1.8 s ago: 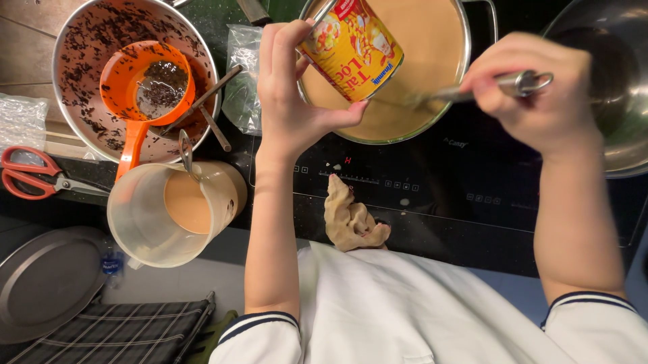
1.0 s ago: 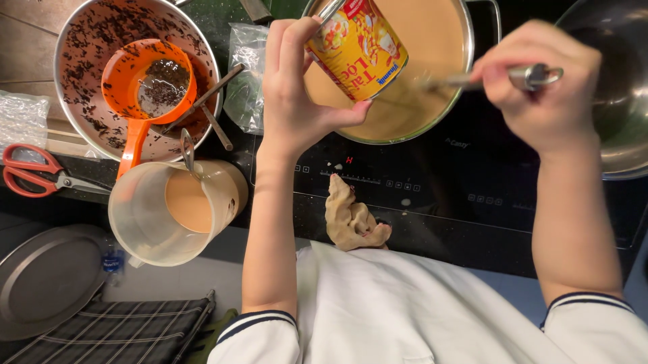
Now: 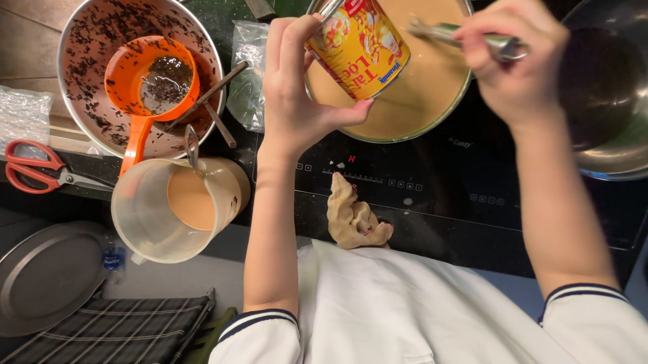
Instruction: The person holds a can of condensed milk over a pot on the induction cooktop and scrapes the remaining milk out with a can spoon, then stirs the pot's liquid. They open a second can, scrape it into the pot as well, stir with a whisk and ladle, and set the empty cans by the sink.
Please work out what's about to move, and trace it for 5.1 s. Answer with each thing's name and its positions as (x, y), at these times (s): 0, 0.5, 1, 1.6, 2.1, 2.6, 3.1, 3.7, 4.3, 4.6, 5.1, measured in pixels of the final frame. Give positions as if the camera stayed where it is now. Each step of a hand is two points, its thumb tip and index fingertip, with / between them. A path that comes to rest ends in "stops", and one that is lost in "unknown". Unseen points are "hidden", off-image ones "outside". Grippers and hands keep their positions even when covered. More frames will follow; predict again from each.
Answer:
steel whisk: (451, 34) (460, 92) (425, 69) (461, 34) (436, 92) (421, 44) (465, 70) (439, 96) (423, 75) (465, 84) (425, 83)
right hand: (471, 44)/(467, 40) (492, 68)/(487, 76) (438, 70)/(429, 69) (488, 44)/(483, 44) (464, 56)/(459, 74) (435, 62)/(436, 53) (482, 48)/(483, 54) (471, 61)/(464, 81) (437, 75)/(429, 77) (497, 54)/(490, 70) (436, 79)/(432, 86)

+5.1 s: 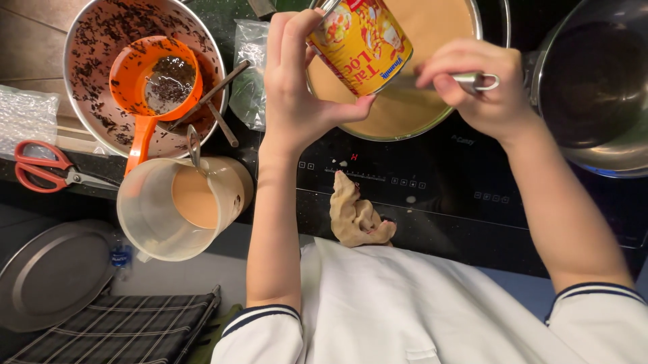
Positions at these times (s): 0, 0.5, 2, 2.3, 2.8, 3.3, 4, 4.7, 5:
yellow condensed milk can: (360, 43) (360, 43) (365, 45) (366, 46) (364, 46) (366, 47) (369, 55) (372, 66) (374, 71)
steel whisk: (425, 79) (462, 30) (475, 63) (430, 44) (479, 63) (430, 85) (439, 93) (456, 76) (456, 76)
crumpled beige cloth: (356, 216) (356, 216) (356, 216) (356, 216) (356, 216) (356, 216) (356, 216) (347, 216) (343, 218)
left hand: (367, 86)/(322, 21) (368, 86)/(321, 21) (370, 89)/(325, 23) (372, 90)/(327, 23) (372, 88)/(325, 22) (372, 89)/(328, 23) (370, 93)/(321, 21) (373, 88)/(327, 31) (374, 87)/(332, 40)
right hand: (437, 75)/(432, 82) (487, 43)/(487, 37) (516, 46)/(511, 54) (455, 54)/(446, 50) (513, 47)/(508, 55) (457, 72)/(442, 79) (479, 102)/(516, 65) (354, 231)/(352, 208) (345, 233)/(335, 208)

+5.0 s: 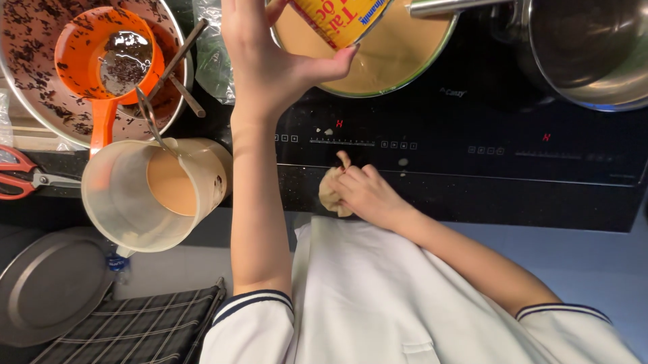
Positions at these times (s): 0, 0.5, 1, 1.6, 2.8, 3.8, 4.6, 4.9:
yellow condensed milk can: (340, 15) (337, 15) (336, 14) (329, 11) (324, 2) outside outside outside
steel whisk: (429, 8) (429, 8) (429, 8) (429, 8) (429, 8) (422, 48) (464, 56) (453, 72)
crumpled beige cloth: (334, 189) (402, 177) (355, 191) (315, 183) (333, 193) stops
left hand: (344, 37)/outside (345, 36)/outside (341, 38)/outside (337, 37)/outside (339, 43)/outside (325, 39)/outside (326, 6)/outside outside
right hand: (341, 206)/(327, 182) (414, 181)/(413, 156) (373, 195)/(357, 181) (329, 185)/(318, 168) (472, 73)/(511, 34) (458, 31)/(462, 47) (537, 68)/(545, 72) (505, 105)/(515, 90)

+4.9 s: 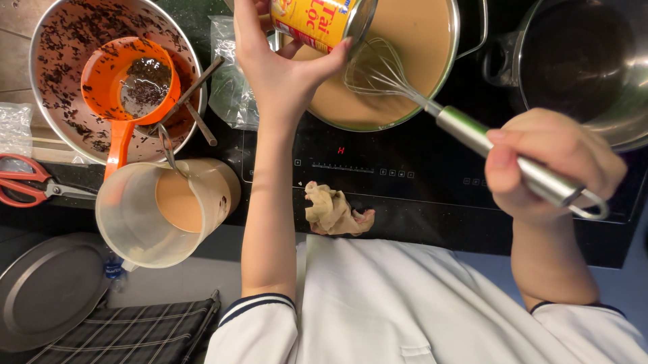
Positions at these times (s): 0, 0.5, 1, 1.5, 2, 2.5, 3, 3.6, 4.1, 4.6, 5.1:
yellow condensed milk can: (322, 19) (324, 11) (312, 17) (329, 24) (333, 24) (329, 24) (298, 124) (195, 283) outside outside outside
steel whisk: (451, 119) (418, 157) (436, 120) (460, 106) (456, 126) (433, 139) (411, 83) (403, 62) stops
left hand: (343, 37)/outside (338, 13)/outside (293, 6)/(270, 13) (331, 19)/(280, 1) (339, 15)/outside (299, 5)/(283, 16) (282, 108)/(304, 101) (250, 231)/(258, 210) (140, 310)/(162, 282) (61, 307)/(93, 281) outside
right hand: (496, 146)/(506, 133) (426, 206)/(435, 190) (448, 148)/(462, 142) (497, 138)/(510, 124) (490, 159)/(502, 149) (447, 171)/(456, 161) (399, 125)/(415, 99) (379, 180)/(407, 140) (220, 301)/(206, 274) (109, 304)/(33, 268) (28, 297)/outside

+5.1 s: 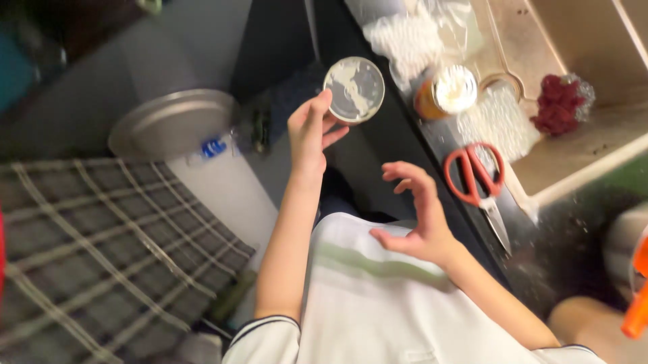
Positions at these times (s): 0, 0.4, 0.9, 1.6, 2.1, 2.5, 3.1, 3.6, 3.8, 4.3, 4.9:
yellow condensed milk can: (353, 91) outside outside outside outside outside outside hidden hidden hidden hidden
left hand: (326, 95)/(336, 98) (380, 10)/(370, 22) (389, 11)/(384, 32) (378, 16)/(377, 31) (367, 8)/(366, 19) (476, 133)/(468, 99) outside outside outside outside outside
right hand: (375, 231)/(399, 169) (343, 170)/(355, 104) (337, 156)/(350, 100) (341, 154)/(353, 96) (344, 163)/(360, 108) (410, 227)/(445, 189) outside outside outside outside outside

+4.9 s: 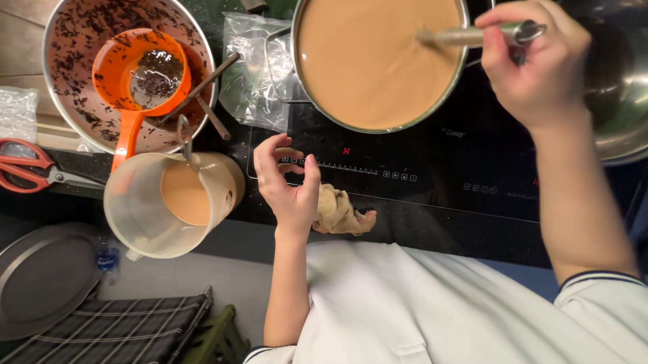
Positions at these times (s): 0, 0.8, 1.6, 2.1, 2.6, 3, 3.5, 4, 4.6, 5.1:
steel whisk: (456, 37) (449, 42) (441, 50) (472, 78) (436, 56) (424, 68) (406, 86) stops
steel ladle: (189, 157) (189, 157) (189, 157) (189, 157) (189, 157) (189, 157) (191, 162) (206, 222) (227, 159) (431, 69)
left hand: (310, 155)/(286, 135) (329, 151)/(310, 132) (331, 153)/(312, 134) (331, 152)/(301, 128) (328, 170)/(300, 147) (289, 239)/(242, 223) (181, 262)/(140, 263) (149, 257)/(116, 253) (135, 289)/(107, 280) (259, 249)/(217, 229)
right hand: (492, 37)/(487, 35) (496, 54)/(490, 50) (491, 69)/(484, 61) (538, 96)/(530, 89) (475, 79)/(482, 54) (377, 105)/(382, 74) (193, 146)/(196, 148) (261, 262)/(246, 259) (278, 135)/(285, 134) (607, 114)/(581, 104)

